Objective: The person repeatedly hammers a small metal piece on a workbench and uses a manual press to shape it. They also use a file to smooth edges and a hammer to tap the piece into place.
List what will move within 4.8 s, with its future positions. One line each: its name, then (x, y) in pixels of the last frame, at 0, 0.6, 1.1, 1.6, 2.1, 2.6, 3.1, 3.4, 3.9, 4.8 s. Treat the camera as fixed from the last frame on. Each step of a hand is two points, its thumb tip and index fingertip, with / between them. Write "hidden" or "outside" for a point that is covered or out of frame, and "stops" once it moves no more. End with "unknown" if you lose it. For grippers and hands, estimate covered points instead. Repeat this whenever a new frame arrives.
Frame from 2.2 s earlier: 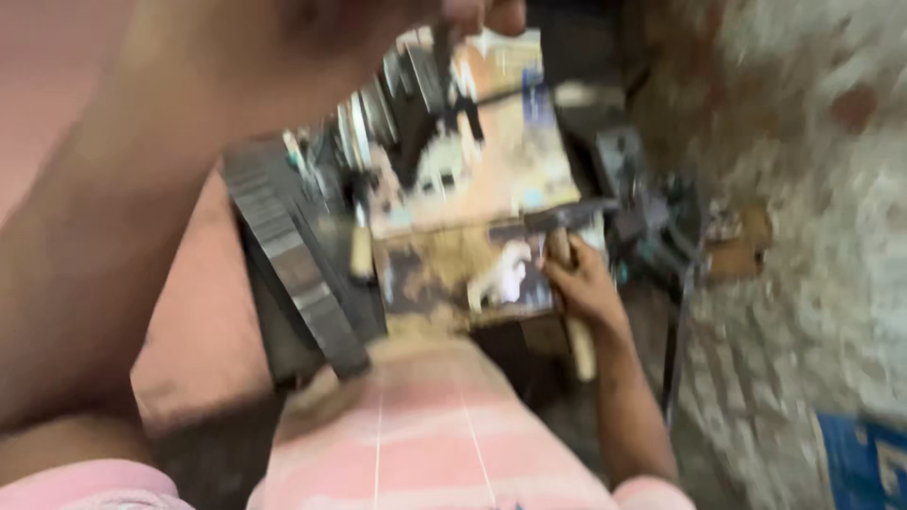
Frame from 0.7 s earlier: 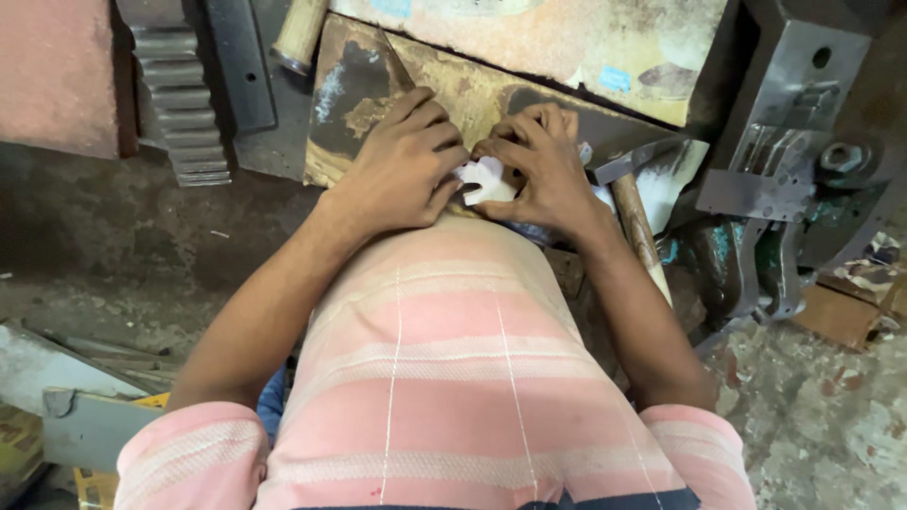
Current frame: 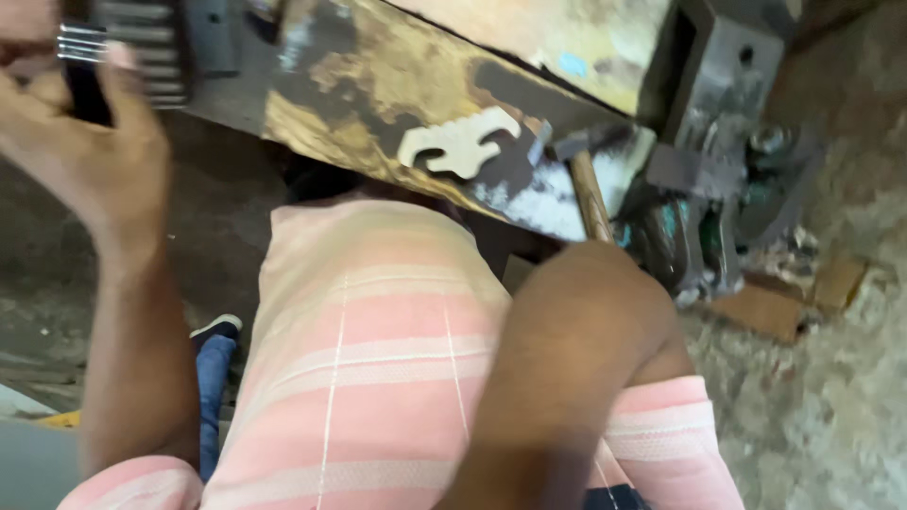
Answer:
wooden-handled hammer: (591, 198) (591, 198) (605, 202) (343, 258) (196, 294) (182, 279) (179, 309) (192, 310) (189, 283) (221, 316)
thin steel strip with bent end: (88, 82) (66, 103) (100, 156) (123, 159) (115, 154) (104, 151) (98, 148) (99, 152) (94, 143) (107, 148)
left hand: (142, 78)/(52, 35) (210, 137)/(146, 119) (114, 175)/(81, 130) (134, 191)/(106, 141) (130, 180)/(97, 133) (123, 176)/(85, 128) (114, 175)/(74, 126) (114, 173)/(77, 126) (111, 170)/(73, 121) (120, 172)/(84, 126)
right hand: (459, 254)/(501, 206) (553, 221)/(603, 197) (585, 224)/(596, 230) (289, 282)/(311, 278) (131, 331)/(170, 319) (118, 320)/(156, 329) (95, 327)/(139, 329) (113, 322)/(153, 327) (118, 317)/(163, 327) (140, 321)/(166, 330)

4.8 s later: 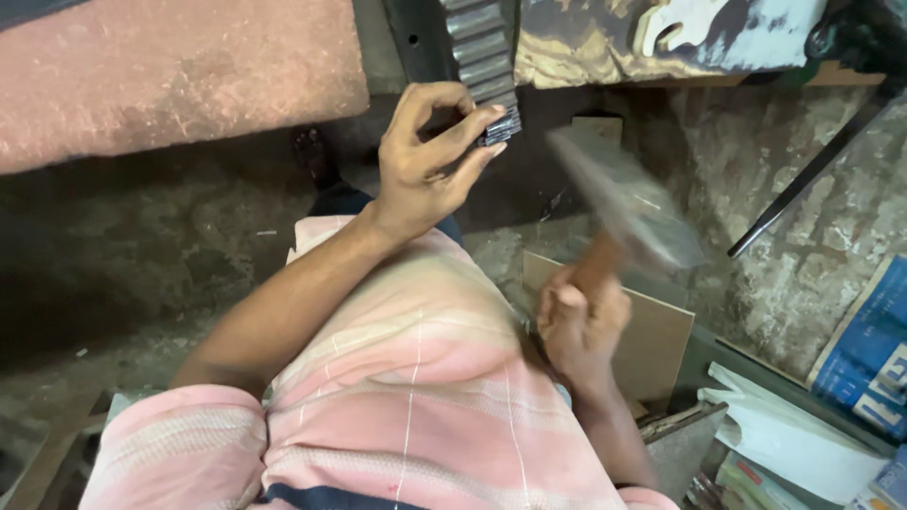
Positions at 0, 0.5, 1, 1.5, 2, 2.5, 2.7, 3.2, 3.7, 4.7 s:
wooden-handled hammer: (602, 258) (573, 257) (789, 117) (799, 56) (799, 56) (799, 56) (799, 56) (799, 56) (793, 77) (603, 263)
white shaped wooden template: (683, 18) (683, 18) (683, 18) (683, 18) (662, 49) (660, 53) (665, 52) (720, 35) (703, 7) (703, 7)
thin steel strip with bent end: (499, 130) (493, 140) (677, 125) (655, 13) outside outside outside outside (511, 119) (514, 33)
left hand: (496, 152)/(495, 113) (490, 157)/(488, 118) (657, 155)/(678, 77) (736, 27)/outside (688, 59)/(692, 8) (679, 74)/(673, 21) (676, 75)/(669, 23) (760, 63)/outside (566, 124)/(534, 87) (532, 93)/outside
right hand: (565, 278)/(556, 284) (543, 272)/(541, 280) (765, 130)/(783, 135) (748, 60)/(797, 1) (694, 74)/outside (687, 79)/(678, 14) (689, 76)/(682, 10) outside (784, 76)/(828, 50) (592, 291)/(576, 279)

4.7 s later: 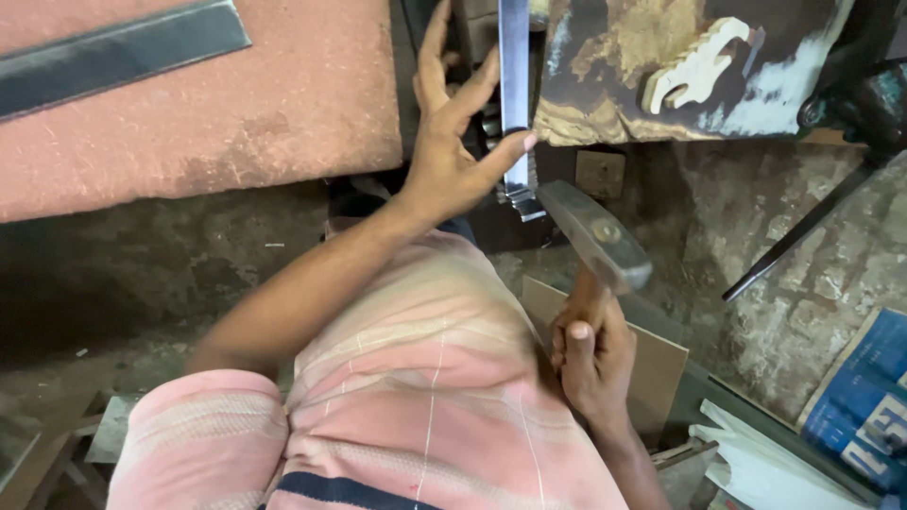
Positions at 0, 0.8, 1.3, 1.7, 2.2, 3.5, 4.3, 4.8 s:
wooden-handled hammer: (590, 290) (567, 276) (548, 282) (570, 275) (554, 271) (584, 277) (809, 102) (803, 111)
white shaped wooden template: (696, 68) (696, 68) (696, 68) (696, 68) (696, 68) (696, 68) (696, 68) (675, 87)
thin steel strip with bent end: (516, 92) (511, 90) (505, 94) (528, 97) (543, 143) (566, 155) (646, 99) (624, 54)
left hand: (530, 141)/(502, 54) (522, 138)/(502, 60) (511, 143)/(495, 67) (531, 142)/(524, 79) (529, 159)/(555, 131) (542, 178)/(574, 139) (662, 71)/(641, 63) (630, 46)/(616, 39)
right hand: (578, 316)/(565, 305) (556, 299)/(547, 311) (538, 308)/(532, 314) (556, 295)/(545, 301) (546, 297)/(544, 305) (567, 285)/(562, 301) (746, 105)/(770, 83) (664, 132)/(686, 39)

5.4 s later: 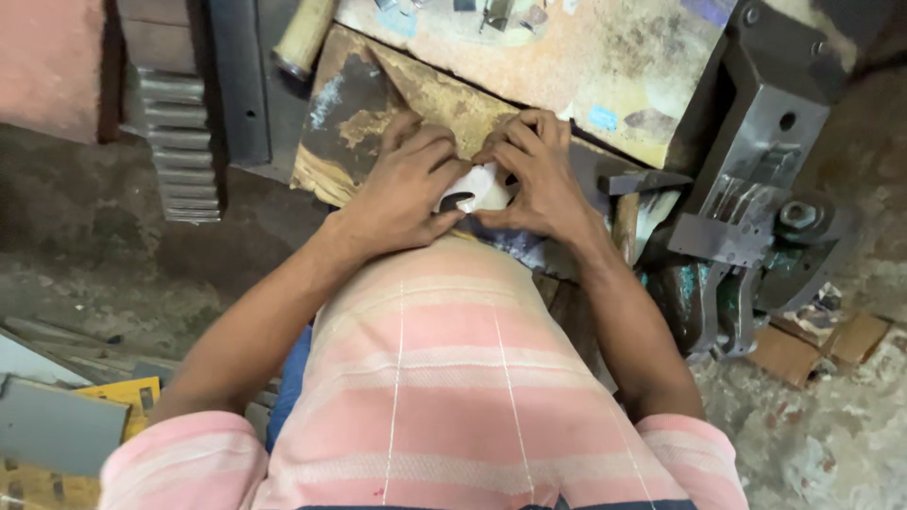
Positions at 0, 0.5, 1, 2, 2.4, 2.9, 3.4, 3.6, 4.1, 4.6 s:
white shaped wooden template: (479, 188) (483, 193) (497, 182) (491, 188) (495, 180) (487, 173) (489, 165) stops
thin steel strip with bent end: (412, 113) (412, 110) (416, 112) (405, 115) (398, 120) (383, 124) (381, 129) (376, 131) (387, 128) (383, 128)
small flat marking blade: hidden hidden hidden hidden (561, 201) (549, 211) (452, 190) stops
right hand: (480, 219)/(481, 159) (485, 228)/(491, 160) (534, 220)/(551, 194) (529, 218)/(546, 197) (560, 234)/(571, 224) (551, 209)/(562, 201) (450, 210)/(456, 202) (452, 211)/(459, 203) (451, 207)/(456, 204) (449, 204)/(453, 200)

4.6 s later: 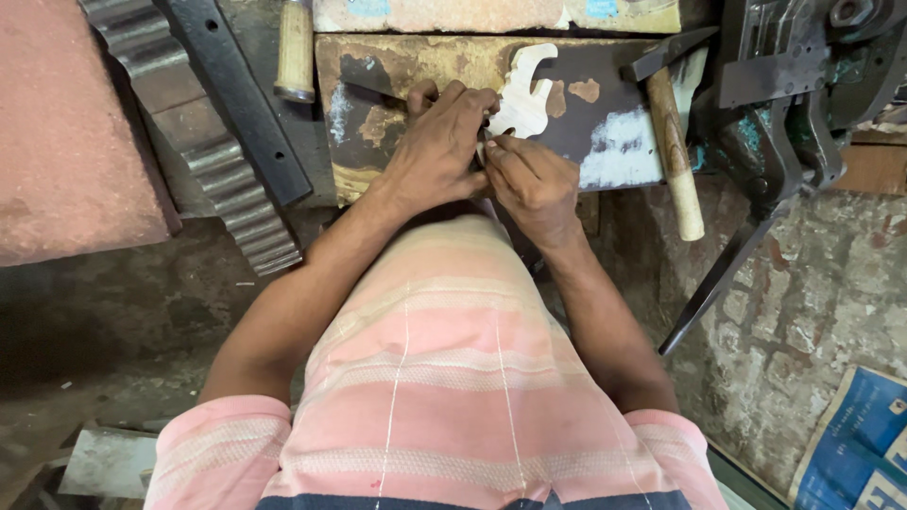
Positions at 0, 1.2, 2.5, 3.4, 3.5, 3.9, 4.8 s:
white shaped wooden template: (520, 99) (519, 97) (526, 105) (526, 105) (526, 105) (526, 105) (491, 139)
thin steel strip with bent end: (404, 105) (411, 100) hidden hidden hidden hidden (432, 40)
small flat marking blade: (486, 139) (621, 101) stops
long steel press lever: (709, 288) (709, 288) (645, 348) (649, 320) (660, 304) (762, 263) (762, 263)
left hand: (490, 168)/(491, 99) (479, 168)/(499, 100) outside outside outside (494, 82)/(525, 56) (462, 168)/(481, 117)
right hand: (490, 152)/(493, 146) (510, 149)/(521, 125) (645, 402)/(658, 410) (642, 358)/(650, 375) (645, 347)/(656, 366) (617, 187)/(647, 150) (494, 166)/(492, 102)

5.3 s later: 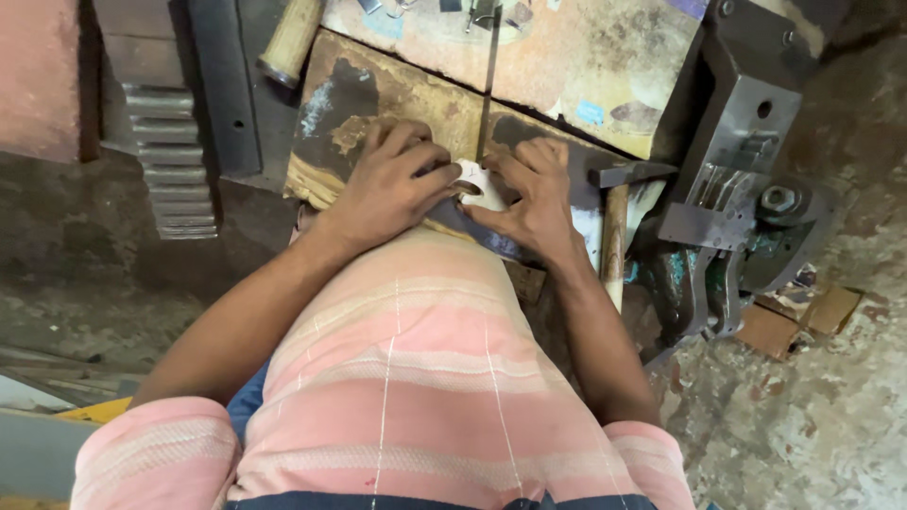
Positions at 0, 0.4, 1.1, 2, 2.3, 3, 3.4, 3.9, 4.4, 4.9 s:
white shaped wooden template: (478, 186) (485, 188) (494, 215) (512, 210) (527, 236) (486, 284) (500, 302) (492, 312) (491, 314) (496, 297)
thin steel strip with bent end: (488, 88) (512, 88) (550, 101) (525, 72) (535, 85) (538, 162) (584, 222) (589, 245) (577, 243) (568, 184)
small flat marking blade: (610, 195) (610, 195) (610, 195) (610, 195) (610, 195) (617, 186) hidden hidden hidden (602, 229)
left hand: (455, 195)/(458, 169) (459, 200)/(465, 175) (473, 248)/(493, 159) (515, 232)/(526, 187) (527, 262)/(538, 207) (497, 306)/(503, 267) (499, 321)/(503, 292) (488, 331)/(499, 302) (488, 332)/(497, 305) (499, 317)/(506, 284)
right hand: (471, 211)/(487, 161) (470, 208)/(497, 167) (473, 235)/(512, 194) (520, 228)/(573, 192) (530, 232)/(583, 210) (614, 183)/(622, 182) (608, 220)/(614, 213) (549, 336)/(544, 320) (571, 348)/(555, 312) (598, 240)/(593, 229)

